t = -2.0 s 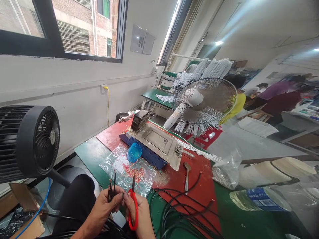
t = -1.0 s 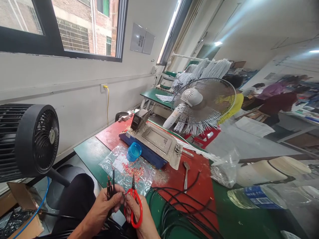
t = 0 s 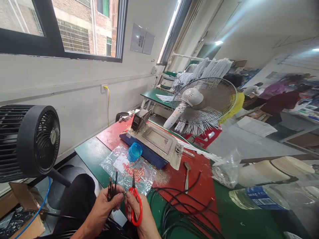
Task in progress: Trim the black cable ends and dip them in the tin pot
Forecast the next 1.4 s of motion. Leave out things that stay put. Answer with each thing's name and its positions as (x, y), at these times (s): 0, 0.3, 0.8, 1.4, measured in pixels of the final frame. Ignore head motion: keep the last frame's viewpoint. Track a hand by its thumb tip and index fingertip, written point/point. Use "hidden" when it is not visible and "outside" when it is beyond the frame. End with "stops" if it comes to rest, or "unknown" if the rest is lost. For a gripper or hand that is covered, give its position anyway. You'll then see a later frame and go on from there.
red-handled scissors: (134, 199) (134, 201) (133, 201) (117, 207)
bunch of black cables: (112, 191) (112, 191) (112, 191) (106, 187)
left hand: (124, 193)/(124, 193) (124, 194)/(124, 194) (124, 192)/(124, 192) (119, 188)/(120, 189)
right hand: (127, 190)/(127, 204) (126, 192)/(126, 204) (123, 194)/(125, 205) (118, 209)/(112, 202)

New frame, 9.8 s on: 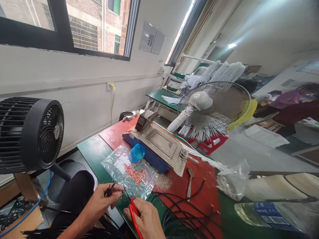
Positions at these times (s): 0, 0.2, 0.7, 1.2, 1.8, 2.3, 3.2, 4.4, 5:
red-handled scissors: (133, 211) (134, 211) (135, 199) (132, 204) (132, 204) (132, 206) stops
bunch of black cables: (109, 191) (111, 189) (111, 194) (111, 193) (113, 193) (112, 195) stops
black cable: (122, 192) (124, 192) (125, 195) (124, 196) (125, 197) (124, 203) (124, 206) (125, 202) (125, 201)
left hand: (124, 192)/(124, 192) (127, 191)/(126, 193) (126, 195)/(126, 202) (127, 194)/(123, 209) (126, 194)/(123, 210) (126, 198)/(125, 211) (122, 203)/(123, 213) (125, 198)/(126, 207) (124, 197)/(126, 204)
right hand: (125, 208)/(135, 219) (129, 206)/(139, 220) (129, 189)/(126, 207) (127, 193)/(121, 211) (131, 190)/(123, 209) (128, 194)/(123, 210) (128, 198)/(124, 213) (128, 199)/(123, 214) (127, 198)/(121, 217)

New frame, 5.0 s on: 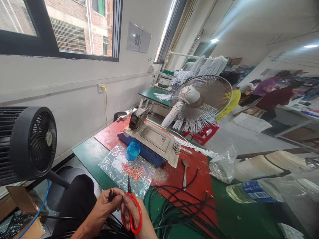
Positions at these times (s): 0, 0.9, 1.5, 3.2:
red-handled scissors: (132, 204) (130, 204) (130, 203) (148, 170)
black cable: (123, 198) (122, 200) (123, 198) (144, 173)
left hand: (122, 195)/(125, 201) (122, 194)/(121, 206) (122, 193)/(124, 202) (94, 181)/(102, 181)
right hand: (125, 195)/(121, 214) (126, 191)/(121, 214) (127, 190)/(122, 213) (140, 166)/(139, 162)

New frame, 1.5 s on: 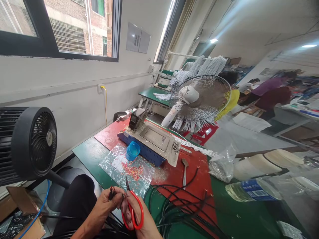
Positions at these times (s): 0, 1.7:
red-handled scissors: (131, 202) (148, 169)
black cable: (124, 197) (144, 173)
left hand: (122, 192)/(124, 201) (95, 181)/(102, 181)
right hand: (127, 189)/(122, 212) (140, 165)/(139, 161)

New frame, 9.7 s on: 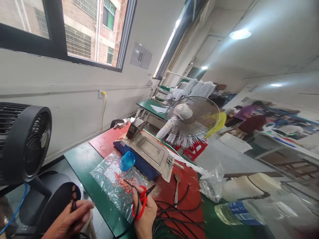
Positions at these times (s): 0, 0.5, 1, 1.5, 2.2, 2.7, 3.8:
red-handled scissors: (132, 195) (107, 222) (116, 229) (115, 230) (117, 230) (115, 235) (118, 233)
bunch of black cables: (74, 204) (89, 199) (91, 202) (92, 205) (96, 213) (93, 206) (96, 216)
left hand: (89, 202)/(86, 217) (106, 198)/(105, 207) (107, 202)/(109, 207) (108, 204)/(108, 212) (112, 214)/(111, 221) (109, 209)/(107, 211) (106, 212)/(106, 219)

